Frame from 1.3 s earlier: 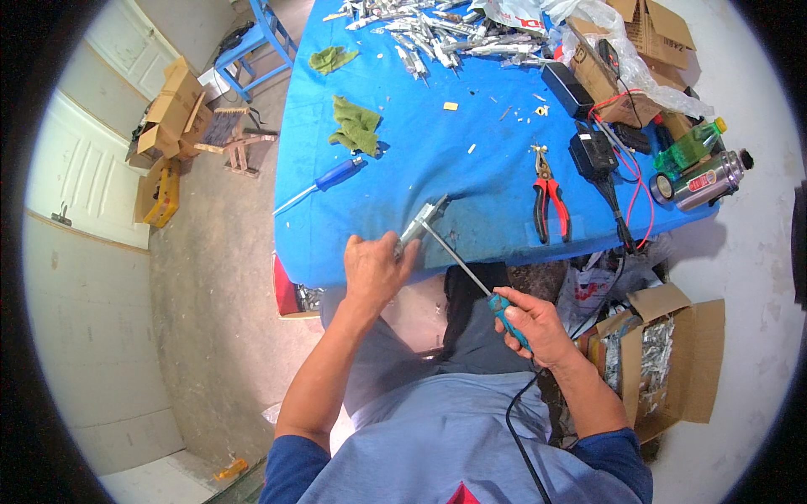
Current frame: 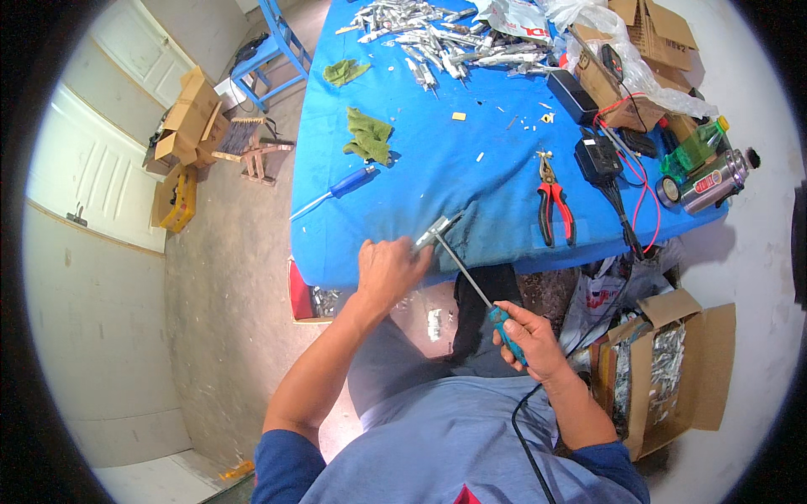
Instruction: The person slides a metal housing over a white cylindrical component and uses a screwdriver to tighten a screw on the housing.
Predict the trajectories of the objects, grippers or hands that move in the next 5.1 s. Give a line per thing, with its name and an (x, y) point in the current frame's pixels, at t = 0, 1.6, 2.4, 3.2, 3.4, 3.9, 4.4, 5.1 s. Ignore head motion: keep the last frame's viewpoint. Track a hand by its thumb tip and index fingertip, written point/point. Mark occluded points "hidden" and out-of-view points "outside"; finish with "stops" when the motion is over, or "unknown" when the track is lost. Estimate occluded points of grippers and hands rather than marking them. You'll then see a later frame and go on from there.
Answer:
teal-handled screwdriver: (483, 297) (488, 294) (481, 292) (481, 311) (478, 314) (479, 315) (477, 305) (477, 305)
metal housing assembly with hinged white piece: (429, 236) (426, 230) (429, 227) (419, 254) (416, 263) stops
left hand: (428, 250)/(405, 260) (426, 248)/(405, 261) (429, 247)/(407, 258) (424, 277)/(404, 291) (424, 287)/(414, 306) (429, 278)/(424, 298) (431, 280)/(422, 300) (431, 280)/(417, 299)
right hand: (507, 321)/(496, 307) (514, 320)/(500, 299) (498, 323)/(494, 300) (506, 337)/(496, 317) (506, 337)/(494, 321) (506, 341)/(494, 318) (504, 332)/(495, 310) (499, 330)/(492, 308)

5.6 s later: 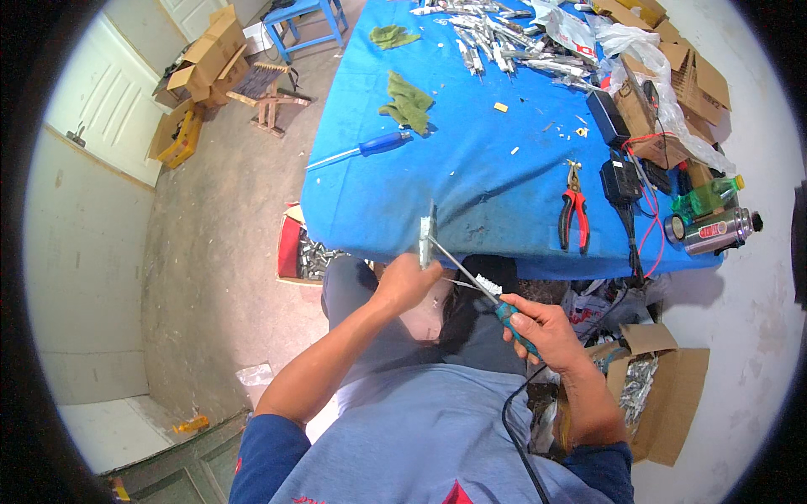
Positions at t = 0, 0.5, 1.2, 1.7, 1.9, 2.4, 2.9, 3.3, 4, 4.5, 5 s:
teal-handled screwdriver: (488, 294) (491, 286) (491, 280) (497, 281) (496, 279) (496, 272) (481, 282) (483, 279) (487, 270) (503, 272) (468, 208)
metal housing assembly with hinged white piece: (426, 241) (428, 238) (423, 234) (425, 239) (425, 240) (422, 236) (417, 229) (419, 234) (422, 236) (420, 233) (444, 279)
left hand: (437, 264)/(420, 282) (440, 261)/(419, 281) (439, 259)/(422, 273) (434, 267)/(415, 281) (436, 267)/(416, 281) (431, 265)/(415, 276) (429, 257)/(412, 270) (431, 263)/(417, 274) (436, 262)/(418, 278) (433, 261)/(421, 275) (450, 304)/(438, 307)
right hand: (512, 316)/(502, 299) (518, 307)/(508, 292) (511, 306)/(505, 284) (521, 314)/(517, 283) (521, 311)/(513, 284) (520, 293)/(510, 275) (508, 301)/(495, 288) (512, 313)/(506, 285) (512, 292)/(502, 269) (529, 293)/(520, 277) (464, 246)/(470, 241)

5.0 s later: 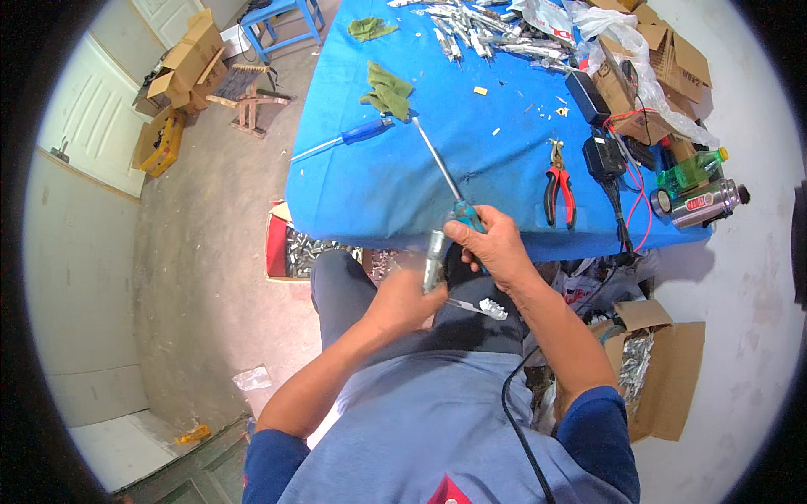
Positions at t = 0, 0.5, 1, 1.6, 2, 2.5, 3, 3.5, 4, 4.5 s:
teal-handled screwdriver: (453, 189) (450, 184) (457, 180) (437, 178) (496, 232) (493, 221) (445, 183) (460, 172) (496, 279) (501, 282)
metal housing assembly with hinged white piece: (434, 262) (434, 258) (447, 253) (435, 244) (417, 232) (425, 230) (429, 255) (425, 233) stops
left hand: (442, 287)/(430, 291) (448, 286)/(425, 284) (416, 265)/(417, 290) (437, 262)/(434, 285) (425, 244)/(416, 260) (434, 246)/(420, 261) (445, 269)/(438, 269) (438, 256)/(425, 265) (433, 246)/(423, 258) (433, 246)/(426, 258)
right hand: (451, 227)/(457, 222) (450, 222)/(447, 212) (467, 219)/(450, 203) (450, 218)/(434, 199) (520, 275)/(511, 245) (491, 259)/(492, 240) (437, 219)/(443, 206) (457, 211)/(461, 192) (526, 315)/(519, 282) (532, 315)/(522, 285)

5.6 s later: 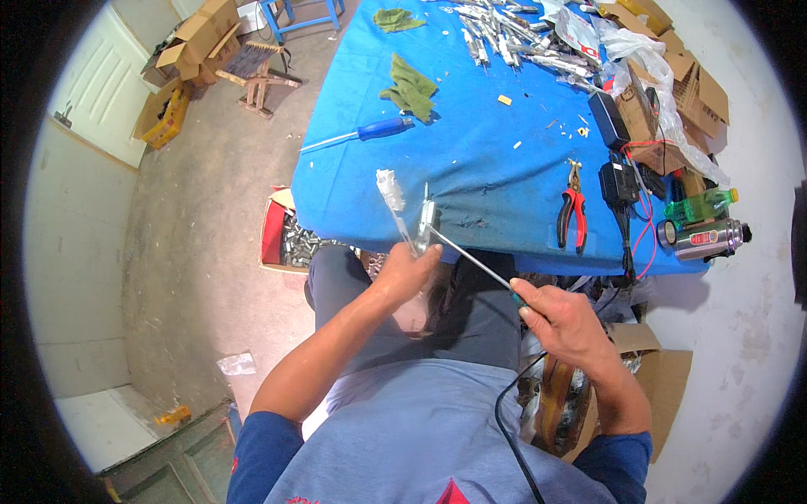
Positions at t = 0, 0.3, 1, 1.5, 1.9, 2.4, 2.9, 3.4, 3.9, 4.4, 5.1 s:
teal-handled screwdriver: (501, 281) (498, 284) (495, 285) (495, 287) (495, 291) (496, 290) (488, 286) (483, 290) (492, 281) stops
right hand: (526, 313)/(519, 282) (522, 307)/(508, 289) (517, 312)/(507, 280) (526, 317)/(510, 287) (526, 320)/(511, 292) (527, 322)/(512, 294) (515, 317)/(503, 291) (506, 318)/(499, 290) (516, 312)/(506, 289) (516, 311)/(509, 288) (517, 303)/(506, 285)

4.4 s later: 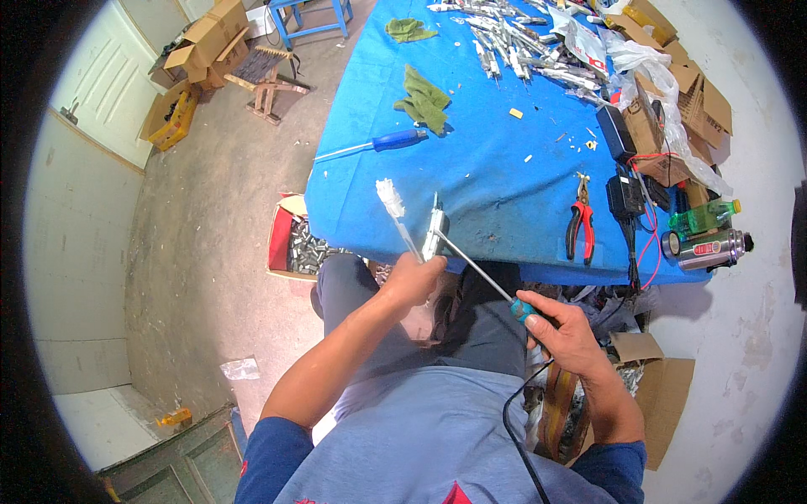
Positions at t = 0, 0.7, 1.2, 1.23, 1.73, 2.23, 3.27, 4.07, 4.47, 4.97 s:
teal-handled screwdriver: (503, 294) (502, 289) (483, 302) (484, 301) (490, 291) (486, 290) (492, 231) (452, 218) (473, 208) (452, 219)
metal housing assembly with hinged white piece: (432, 234) (434, 234) (428, 231) (428, 230) (427, 227) (429, 226) (435, 235) (438, 253) (469, 248) (465, 260)
left hand: (443, 259)/(429, 271) (442, 259)/(430, 273) (441, 258)/(428, 273) (442, 257)/(427, 272) (434, 243)/(419, 272) (436, 247)/(426, 274) (447, 259)/(439, 280) (453, 288)/(449, 292) (451, 292)/(439, 296) (441, 262)/(430, 254)
right hand: (526, 320)/(519, 298) (527, 313)/(516, 295) (501, 325)/(494, 305) (502, 324)/(495, 303) (516, 321)/(503, 292) (501, 322)/(501, 292) (483, 272)/(488, 257) (446, 268)/(445, 244) (482, 257)/(464, 235) (496, 259)/(466, 246)

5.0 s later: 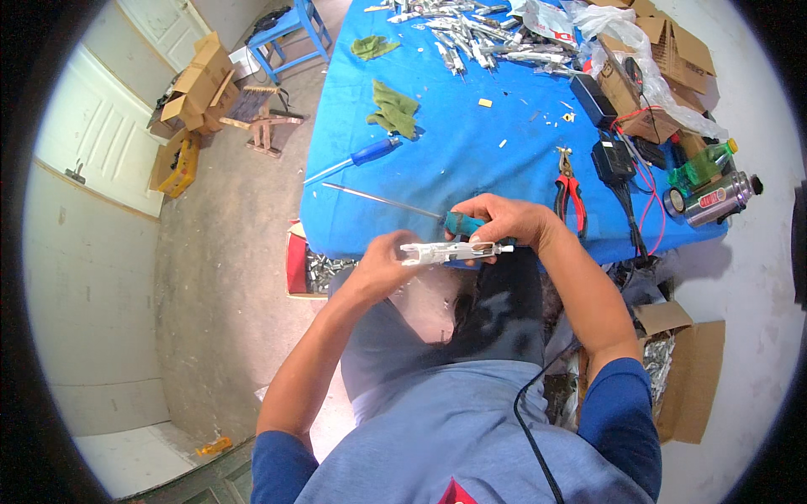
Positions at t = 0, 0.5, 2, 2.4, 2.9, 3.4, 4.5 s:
teal-handled screwdriver: (429, 214) (452, 139) (495, 260) (505, 251) (508, 263) (505, 259) (503, 256)
metal housing assembly with hinged white piece: (451, 252) (443, 212) (439, 206) (445, 211) (447, 220) (450, 218) (443, 213)
left hand: (429, 258)/(421, 252) (417, 230)/(404, 228) (429, 228)/(417, 234) (437, 234)/(424, 242) (445, 250)/(433, 259) (450, 256)/(440, 265) (444, 244)/(435, 263)
right hand: (476, 245)/(450, 238) (459, 165)/(457, 161) (533, 289)/(522, 266) (548, 271)/(533, 252) (554, 282)/(535, 262) (551, 278)/(532, 260) (541, 280)/(528, 255)

